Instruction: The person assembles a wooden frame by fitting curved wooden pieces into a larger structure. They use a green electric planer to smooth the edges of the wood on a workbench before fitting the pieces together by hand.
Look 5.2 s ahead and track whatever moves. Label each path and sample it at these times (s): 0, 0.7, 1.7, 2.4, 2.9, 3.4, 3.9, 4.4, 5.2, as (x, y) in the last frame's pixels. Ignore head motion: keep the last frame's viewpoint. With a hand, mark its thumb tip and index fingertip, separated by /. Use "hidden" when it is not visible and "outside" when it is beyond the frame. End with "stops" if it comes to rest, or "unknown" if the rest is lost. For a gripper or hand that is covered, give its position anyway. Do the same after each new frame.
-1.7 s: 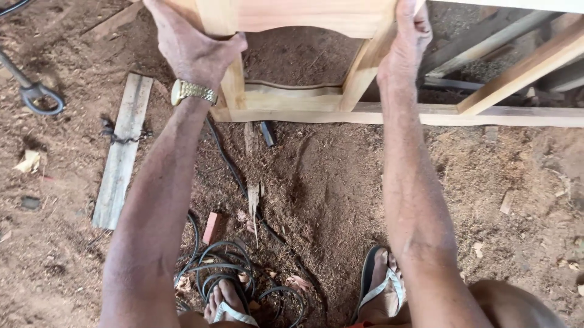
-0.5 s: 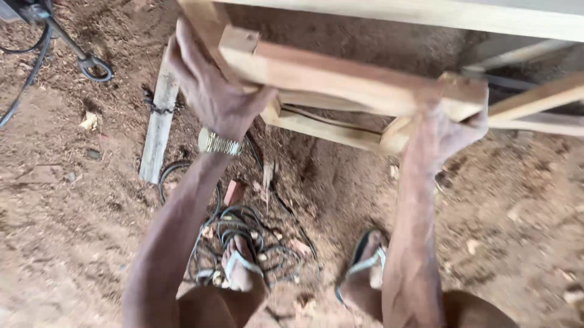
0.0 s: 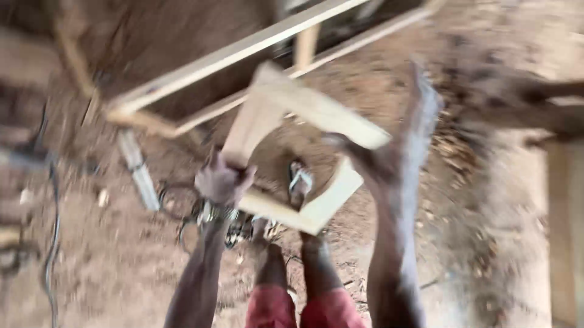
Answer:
small wooden frame with curved rails: (301, 150) outside outside outside outside outside outside outside outside
left hand: (252, 166)/(224, 152) (495, 297)/(470, 301) outside outside outside outside outside outside outside
right hand: (335, 138)/(414, 84) outside outside outside outside outside outside outside outside

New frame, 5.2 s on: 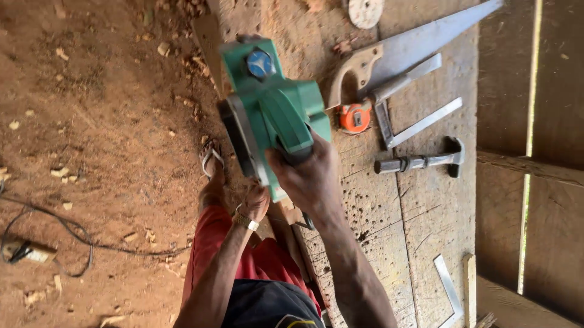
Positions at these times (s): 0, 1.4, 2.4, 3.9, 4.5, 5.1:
small wooden frame with curved rails: (278, 205) (247, 201) outside outside outside outside
green electric planer: (272, 118) (416, 197) hidden hidden hidden hidden
left hand: (262, 179)/(268, 171) (249, 228)/(235, 204) outside outside outside outside
right hand: (270, 151)/(280, 145) (405, 199)/(408, 201) outside outside outside outside

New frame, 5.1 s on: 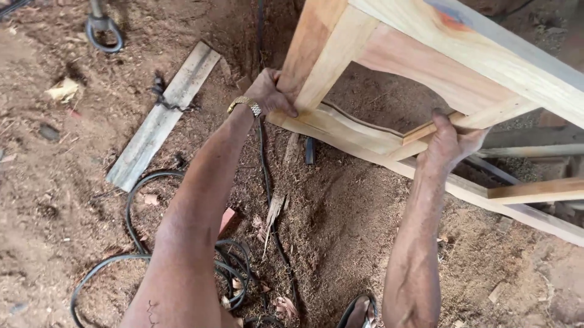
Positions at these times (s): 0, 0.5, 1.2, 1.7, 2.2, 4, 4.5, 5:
small wooden frame with curved rails: (406, 91) (404, 87) (403, 92) (390, 93) (377, 103) (361, 107) (395, 92) (369, 103)
left hand: (303, 101)/(285, 78) (320, 77)/(314, 46) (331, 64)/(326, 41) unknown
right hand: (435, 115)/(486, 102) (413, 127)/(458, 112) (410, 129)/(457, 115) (409, 127)/(455, 113) (408, 127)/(454, 111) (389, 148)/(408, 139) (387, 152)/(399, 148) (388, 155)/(402, 145)

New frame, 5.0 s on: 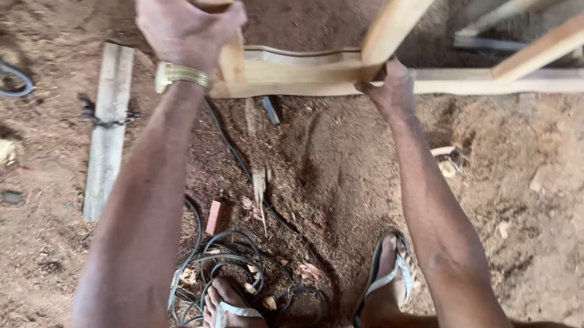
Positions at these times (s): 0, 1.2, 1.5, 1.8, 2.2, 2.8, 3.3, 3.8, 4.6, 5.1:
small wooden frame with curved rails: (306, 27) (291, 17) (292, 16) (291, 12) (315, 5) (336, 3) (302, 1) (284, 2) (296, 1) outside
left hand: (235, 8)/outside (199, 24)/outside (210, 11)/outside (210, 17)/outside (232, 6)/outside (239, 3)/outside (235, 6)/outside (227, 6)/outside (202, 9)/(185, 3) (196, 13)/outside
right hand: (359, 81)/(370, 63) (363, 68)/(383, 35) (364, 76)/(374, 50) (358, 75)/(367, 60) (360, 79)/(371, 64) (364, 76)/(381, 63) (352, 82)/(377, 46) (443, 74)/(450, 67) (375, 29)/outside (368, 40)/(384, 11)

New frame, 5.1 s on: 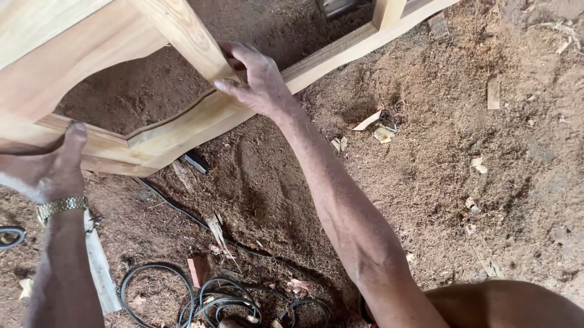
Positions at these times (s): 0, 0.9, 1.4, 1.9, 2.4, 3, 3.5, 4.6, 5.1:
small wooden frame with curved rails: (128, 82) (137, 91) (134, 97) (139, 97) (144, 87) (147, 81) (145, 84) (139, 82) (140, 83)
left hand: (74, 137)/(15, 130) (90, 129)/outside (18, 125)/(15, 153) (99, 131)/outside (78, 127)/(1, 148) (96, 132)/(30, 132) (98, 137)/(11, 142) (94, 135)/(10, 138) (93, 134)/(9, 137)
right hand: (213, 82)/(214, 48) (219, 38)/(218, 35) (228, 42)/(226, 37) (229, 47)/(226, 39) (269, 90)/(260, 81) (266, 70)/(265, 53) (245, 62)/(240, 51) stops

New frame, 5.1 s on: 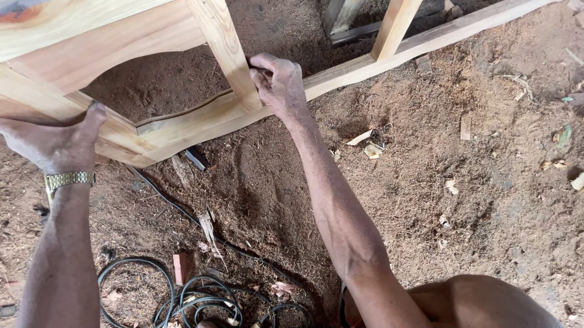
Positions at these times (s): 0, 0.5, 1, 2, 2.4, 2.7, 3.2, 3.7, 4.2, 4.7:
left hand: (90, 121)/(3, 112) (93, 118)/(2, 109) (94, 116)/(0, 111) (91, 110)/outside (91, 105)/outside (91, 110)/outside (89, 107)/outside (92, 113)/outside (93, 114)/outside (91, 111)/outside
right hand: (251, 70)/(250, 61) (248, 66)/(250, 69) (250, 65)/(250, 69) (250, 66)/(250, 69) (251, 66)/(251, 69) (250, 66)/(250, 68) (244, 63)/(247, 69) (245, 57)/(252, 73) (244, 58)/(252, 72) (236, 62)/(242, 41)

